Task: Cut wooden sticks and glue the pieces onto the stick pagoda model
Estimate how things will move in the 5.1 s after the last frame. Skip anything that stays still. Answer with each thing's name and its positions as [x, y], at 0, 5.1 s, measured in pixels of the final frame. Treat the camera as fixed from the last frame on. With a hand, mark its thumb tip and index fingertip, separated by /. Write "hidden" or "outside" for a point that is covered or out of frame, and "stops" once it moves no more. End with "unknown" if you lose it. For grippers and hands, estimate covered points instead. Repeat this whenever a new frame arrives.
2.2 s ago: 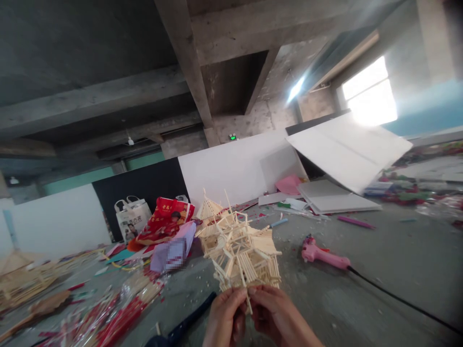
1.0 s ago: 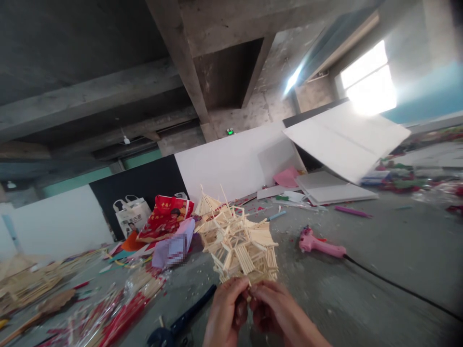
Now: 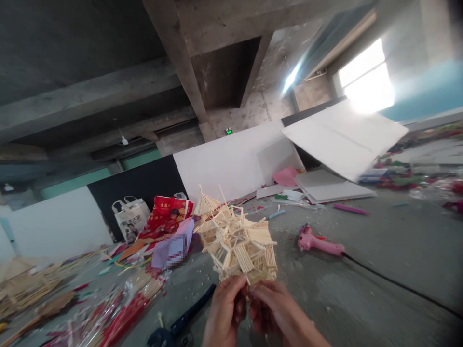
thin wooden stick: [247, 280] outside
left hand: [244, 274]/[245, 293] outside

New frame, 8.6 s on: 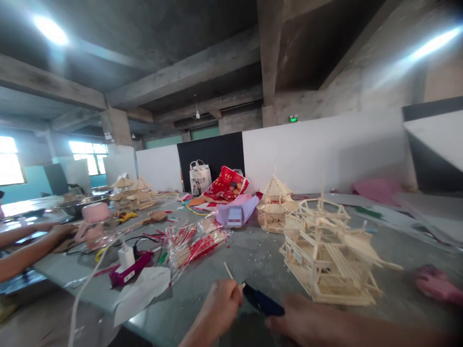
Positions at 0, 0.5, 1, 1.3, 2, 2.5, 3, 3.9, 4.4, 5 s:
dark blue cutting pliers: hidden hidden [272, 321] [250, 294] stops
thin wooden stick: hidden [290, 297] [242, 269] [230, 275] [295, 287] [355, 297] [345, 290] [336, 266] [336, 264] [337, 261]
left hand: [237, 284]/[238, 304] [275, 279]/[269, 284] [244, 263]/[243, 277] [232, 266]/[231, 279] [358, 338]/[364, 346] [370, 298]/[359, 306] [343, 269]/[339, 289] [343, 266]/[344, 288] [340, 261]/[340, 280] [339, 259]/[341, 280]

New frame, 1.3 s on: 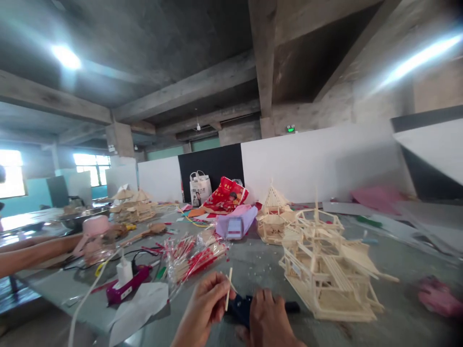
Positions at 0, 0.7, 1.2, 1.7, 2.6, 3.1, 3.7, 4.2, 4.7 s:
thin wooden stick: [229, 289] [294, 301] [353, 311] [343, 304] [334, 278] [334, 277] [334, 273] [335, 272] [340, 273]
left hand: [231, 280]/[230, 293] outside [366, 311]/[359, 321] [339, 281]/[338, 303] [340, 278]/[342, 301] [337, 273]/[339, 293] [336, 271]/[339, 293] [338, 271]/[340, 289] [341, 271]/[342, 290]

